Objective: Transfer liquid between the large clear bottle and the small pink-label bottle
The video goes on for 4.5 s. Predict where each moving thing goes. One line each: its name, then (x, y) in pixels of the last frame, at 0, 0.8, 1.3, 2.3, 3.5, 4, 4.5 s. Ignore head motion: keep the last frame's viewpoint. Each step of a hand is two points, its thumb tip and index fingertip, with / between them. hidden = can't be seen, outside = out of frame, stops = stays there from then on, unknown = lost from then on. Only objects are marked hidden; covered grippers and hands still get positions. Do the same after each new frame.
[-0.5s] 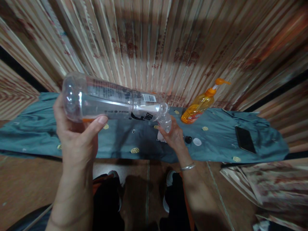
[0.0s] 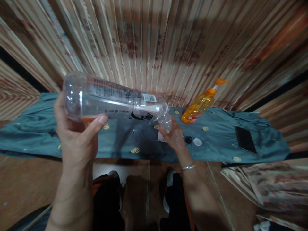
large clear bottle with orange and white label: (113, 101) (113, 100) (114, 98) (115, 98) (114, 98) (113, 96) (112, 95)
left hand: (111, 133)/(75, 89) (113, 129)/(71, 87) (113, 127)/(71, 85) (114, 130)/(74, 86) (117, 128)/(67, 86) (119, 116)/(84, 92) (121, 113)/(95, 90)

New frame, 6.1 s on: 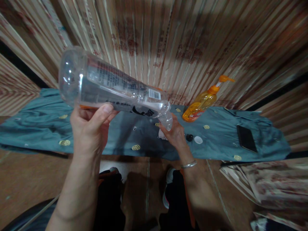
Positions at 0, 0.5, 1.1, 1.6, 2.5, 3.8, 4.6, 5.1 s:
large clear bottle with orange and white label: (112, 87) (112, 86) (114, 84) (116, 82) (117, 82) (118, 85) (118, 88) (118, 88)
left hand: (117, 105)/(104, 103) (116, 105)/(103, 101) (117, 103)/(104, 98) (118, 99)/(105, 93) (119, 99)/(107, 92) (117, 101)/(105, 90) (117, 102)/(108, 100) (118, 101)/(103, 84)

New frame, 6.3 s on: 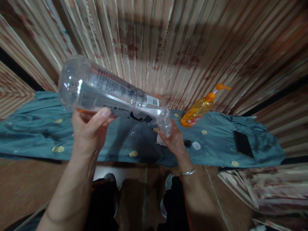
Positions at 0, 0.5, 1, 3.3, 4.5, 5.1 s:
large clear bottle with orange and white label: (111, 93) (110, 91) (109, 89) hidden (110, 82) (111, 79)

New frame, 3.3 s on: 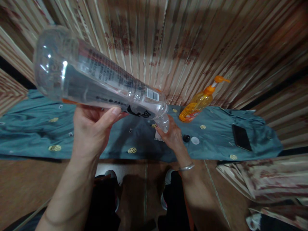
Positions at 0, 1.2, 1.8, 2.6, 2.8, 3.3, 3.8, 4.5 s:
large clear bottle with orange and white label: hidden (100, 74) (102, 69) (103, 65) (103, 64) (105, 61) (109, 60) (112, 54)

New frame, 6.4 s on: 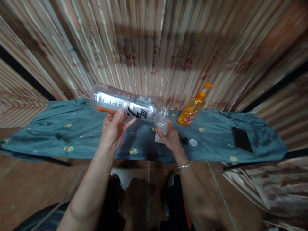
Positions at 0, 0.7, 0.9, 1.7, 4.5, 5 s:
large clear bottle with orange and white label: hidden (126, 116) (123, 115) (114, 117) stops
small clear bottle with pink label: (163, 126) (162, 124) (162, 124) (163, 124) (152, 127) (155, 128)
white tissue: (158, 138) (158, 138) (158, 138) (158, 138) (155, 123) (161, 115)
right hand: (156, 129)/(163, 118) (157, 128)/(164, 119) (157, 127)/(165, 119) (158, 127)/(166, 119) (159, 132)/(154, 123) (146, 127)/(144, 128)

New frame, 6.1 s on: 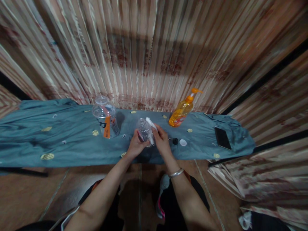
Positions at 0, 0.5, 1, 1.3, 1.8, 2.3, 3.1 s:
small clear bottle with pink label: (144, 130) (139, 130) (133, 129) (138, 131) (140, 130) (143, 129) hidden
white tissue: (151, 129) (151, 138) (153, 141) (155, 138) (156, 140) stops
black bottle cap: (175, 141) (175, 141) (175, 141) (175, 141) (167, 133) (155, 120) hidden
right hand: (152, 129)/(149, 126) (153, 134)/(149, 136) (153, 139)/(153, 139) (155, 142)/(156, 133) (175, 144)/(171, 137) (154, 125)/(153, 117) (141, 121)/(144, 118)

